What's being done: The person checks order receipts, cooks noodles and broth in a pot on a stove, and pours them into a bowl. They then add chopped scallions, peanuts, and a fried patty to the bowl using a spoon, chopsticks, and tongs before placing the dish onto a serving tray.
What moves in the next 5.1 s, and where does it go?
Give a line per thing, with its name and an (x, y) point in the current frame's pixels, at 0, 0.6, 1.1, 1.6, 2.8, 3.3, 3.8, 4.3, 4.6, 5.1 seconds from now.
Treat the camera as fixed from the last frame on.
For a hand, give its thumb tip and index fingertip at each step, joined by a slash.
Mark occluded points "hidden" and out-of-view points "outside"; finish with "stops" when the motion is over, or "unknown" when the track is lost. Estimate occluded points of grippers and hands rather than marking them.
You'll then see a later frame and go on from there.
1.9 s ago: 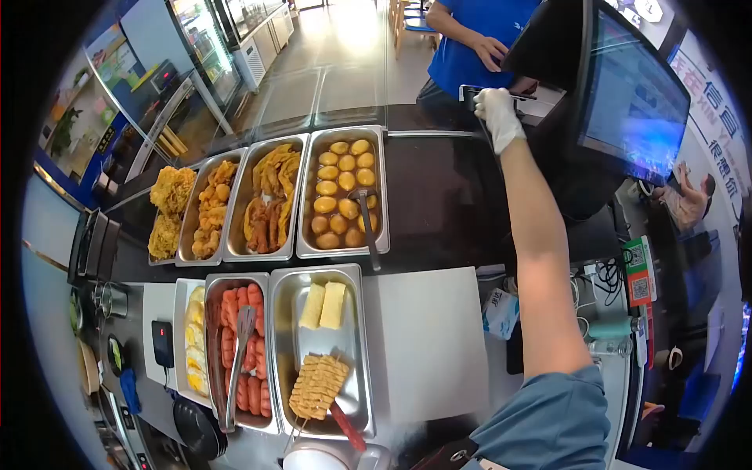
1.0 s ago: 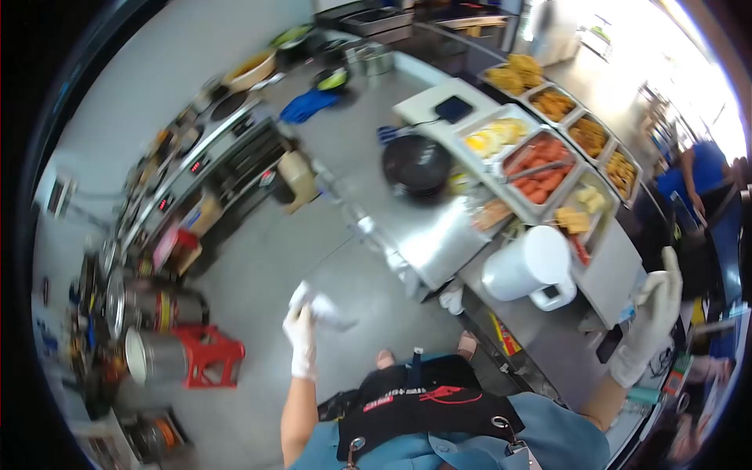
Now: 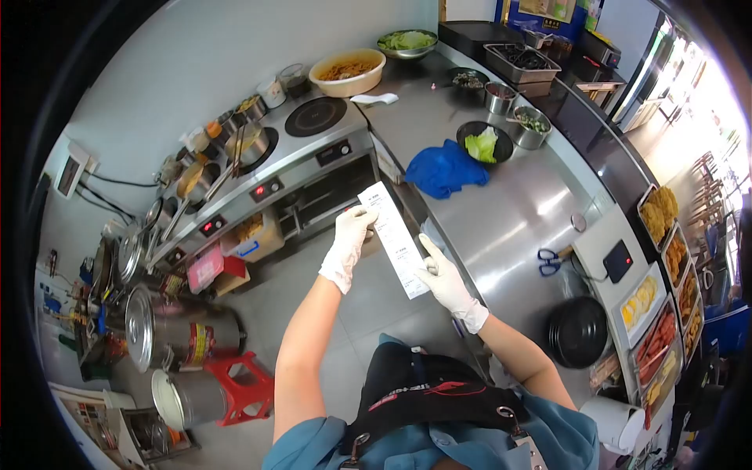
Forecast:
white paper order receipt: (395, 241) (407, 120) (411, 114) stops
white paper order receipt: (374, 99) (373, 94) (393, 101) (398, 112) stops
long flat metal strip with pink tip: (411, 93) (411, 93) (411, 93) (398, 99) (401, 107) (402, 100) stops
left hand: (378, 212)/(379, 213) (373, 98)/(375, 102) (381, 114)/(386, 110) (411, 111)/(411, 102) (408, 109)/(410, 99) (407, 108)/(409, 104) (412, 144)/(416, 139) (492, 347)/(506, 346) (523, 417)/(528, 417) (576, 469)/(571, 468)
right hand: (418, 274)/(422, 239) (413, 129)/(413, 122) (416, 120)/(418, 114) (422, 84)/(428, 80) (430, 82)/(431, 82) (419, 89)/(422, 89) (505, 230)/(506, 232) (529, 429)/(531, 425) (561, 468)/(564, 465) outside

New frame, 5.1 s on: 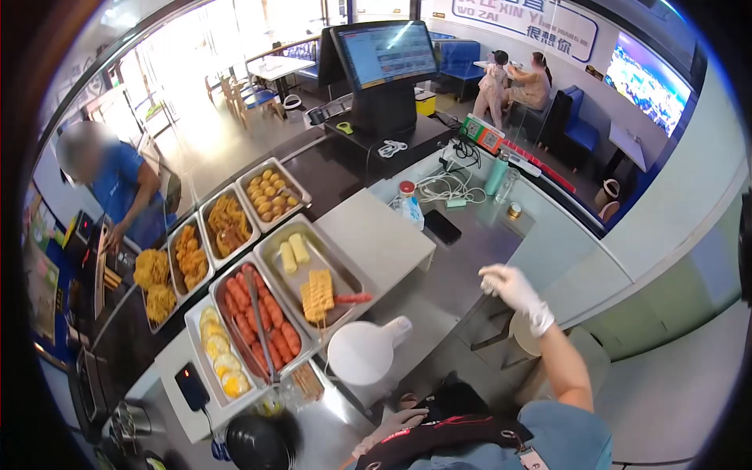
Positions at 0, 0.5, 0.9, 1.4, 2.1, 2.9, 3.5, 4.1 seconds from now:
left hand: (422, 417)/(425, 412) (458, 281)/(456, 281) (415, 229)/(409, 226) (413, 224)/(408, 222) (417, 222)/(411, 222) outside outside unknown
right hand: (485, 277)/(481, 275) (457, 109)/(454, 111) (422, 92)/(422, 92) (412, 95)/(411, 94) (433, 94)/(429, 87) outside outside outside

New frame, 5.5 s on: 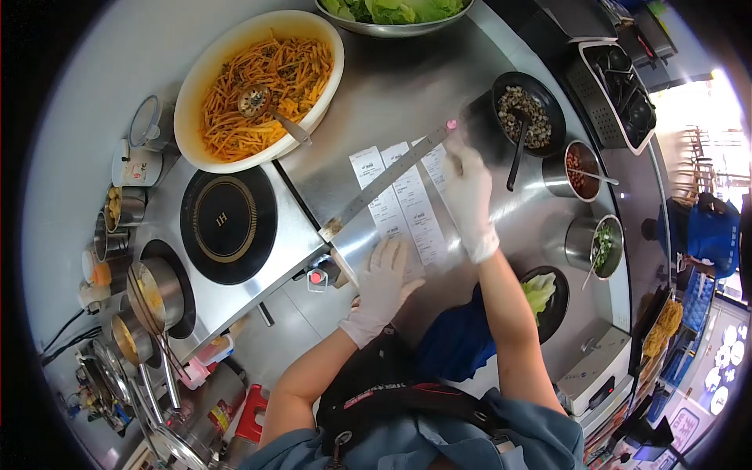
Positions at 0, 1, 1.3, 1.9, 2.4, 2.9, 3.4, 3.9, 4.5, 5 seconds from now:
white paper order receipt: (383, 202) (419, 212) stops
long white paper order receipt: (437, 172) (541, 407) (595, 387) (609, 364) (608, 359) (608, 358) (593, 347) (583, 347) stops
left hand: (418, 274)/(410, 245) (555, 393)/(554, 386) (612, 376)/(608, 372) (627, 353)/(624, 349) (623, 351)/(618, 347) (624, 354)/(620, 351) (608, 341)/(604, 338) (526, 396)/(533, 388) (288, 426)/(286, 417) (217, 419)/(216, 414)
right hand: (444, 161)/(448, 150) (535, 424)/(550, 408) (582, 403)/(598, 396) (598, 380)/(610, 373) (595, 377)/(607, 369) (592, 374)/(607, 367) (583, 365)/(593, 359) (571, 367)/(580, 361) (275, 427)/(260, 424) (148, 326)/(145, 319)

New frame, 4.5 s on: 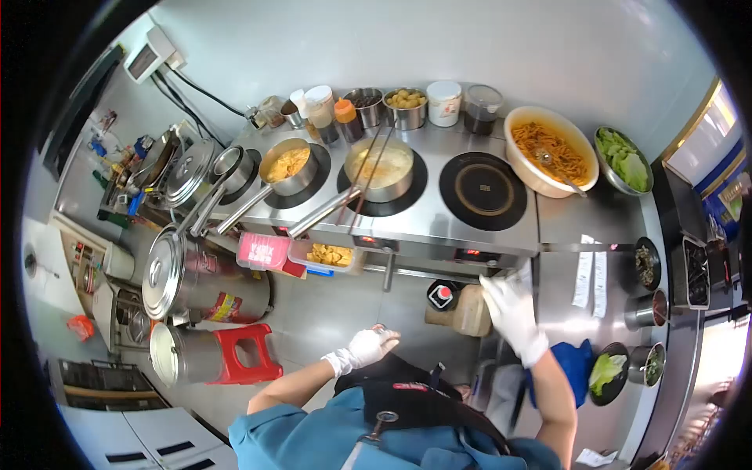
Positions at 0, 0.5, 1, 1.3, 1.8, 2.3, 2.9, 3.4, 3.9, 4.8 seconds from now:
pair of long brown chopsticks: (365, 179) (350, 163) (381, 138) (370, 132) (367, 127) (391, 161) (237, 132) (228, 150) (463, 351) (614, 441)
long-handled steel saucepan: (288, 167) (288, 167) (288, 167) (288, 167) (288, 167) (287, 166) (274, 172) (286, 164) (445, 244) (626, 341)
left hand: (396, 343)/(397, 337) (290, 289)/(292, 285) (300, 226)/(304, 224) (306, 229)/(311, 224) (281, 217)/(283, 207) (249, 208)/(257, 215) (235, 231)/(243, 231) (220, 236)/(231, 236) (315, 327)/(331, 321) (579, 355)/(576, 351)
right hand: (487, 295)/(485, 281) (366, 171)/(365, 166) (391, 154)/(389, 151) (389, 149)/(388, 149) (395, 140)/(396, 141) (440, 172)/(432, 172) (259, 154)/(259, 153) (270, 175)/(267, 168) (491, 329)/(492, 316) (607, 446)/(608, 440)

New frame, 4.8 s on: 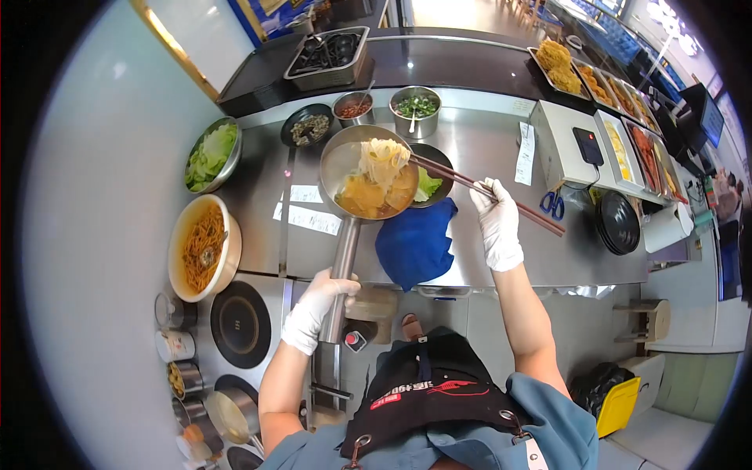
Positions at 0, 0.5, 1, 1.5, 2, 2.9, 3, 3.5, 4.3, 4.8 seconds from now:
pair of long brown chopsticks: (484, 192) (509, 175) (516, 164) (522, 149) (493, 140) (507, 141) (518, 142) (515, 170) (470, 154) (460, 167)
long-handled steel saucepan: (369, 173) (364, 153) (368, 152) (371, 150) (375, 152) (366, 149) (365, 150) (365, 150) (356, 155) (354, 157)
left hand: (356, 286)/(355, 281) (355, 240)/(350, 238) (378, 237)/(366, 233) (386, 233)/(374, 229) (384, 231)/(373, 228) (379, 230)/(367, 228) (378, 231)/(367, 229) (379, 231)/(367, 229) (375, 233)/(362, 229) (375, 235)/(364, 231)
right hand: (497, 183)/(489, 183) (521, 167)/(515, 167) (504, 152)/(499, 153) (494, 144)/(492, 141) (465, 142)/(461, 139) (514, 131)/(508, 133) (516, 134)/(512, 136) (493, 165)/(493, 158) (454, 152)/(452, 144) (450, 168)/(442, 153)

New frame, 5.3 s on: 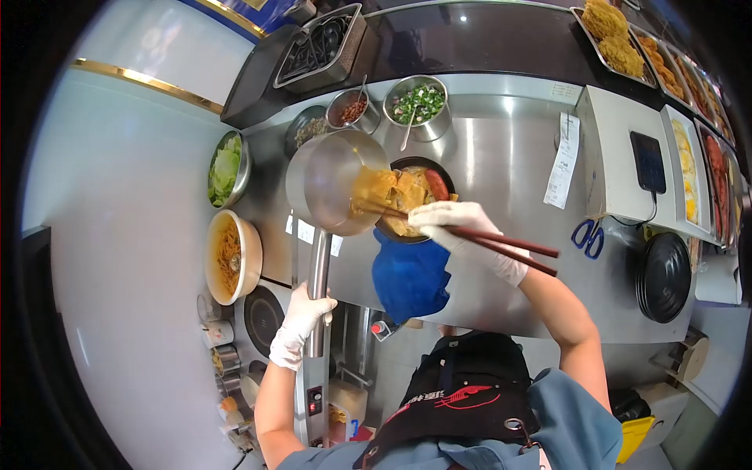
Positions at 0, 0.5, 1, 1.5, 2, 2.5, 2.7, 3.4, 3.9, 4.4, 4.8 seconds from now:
pair of long brown chopsticks: (454, 231) (450, 236) (456, 255) (481, 262) (500, 272) (330, 287) (260, 397) (225, 412) (224, 403) (240, 395) (227, 393)
long-handled steel saucepan: (340, 182) (349, 181) (365, 179) (356, 173) (359, 195) (234, 417) (242, 465) (264, 449) (264, 446) (253, 449) (253, 449)
left hand: (334, 304)/(328, 292) (341, 304)/(322, 285) (338, 308)/(316, 285) (332, 309)/(310, 289) (356, 340)/(353, 326) outside outside outside/(294, 468) (291, 469)/(296, 466) (291, 465)/(287, 465) (297, 460)/(291, 461)
right hand: (425, 232)/(412, 222) (419, 236)/(407, 224) (434, 249)/(421, 240) (460, 258)/(452, 250) (459, 254)/(446, 241) (352, 292)/(340, 276) (260, 399)/(252, 390) (226, 417)/(228, 414) (224, 405)/(224, 404) (238, 395)/(238, 395) (226, 393)/(226, 393)

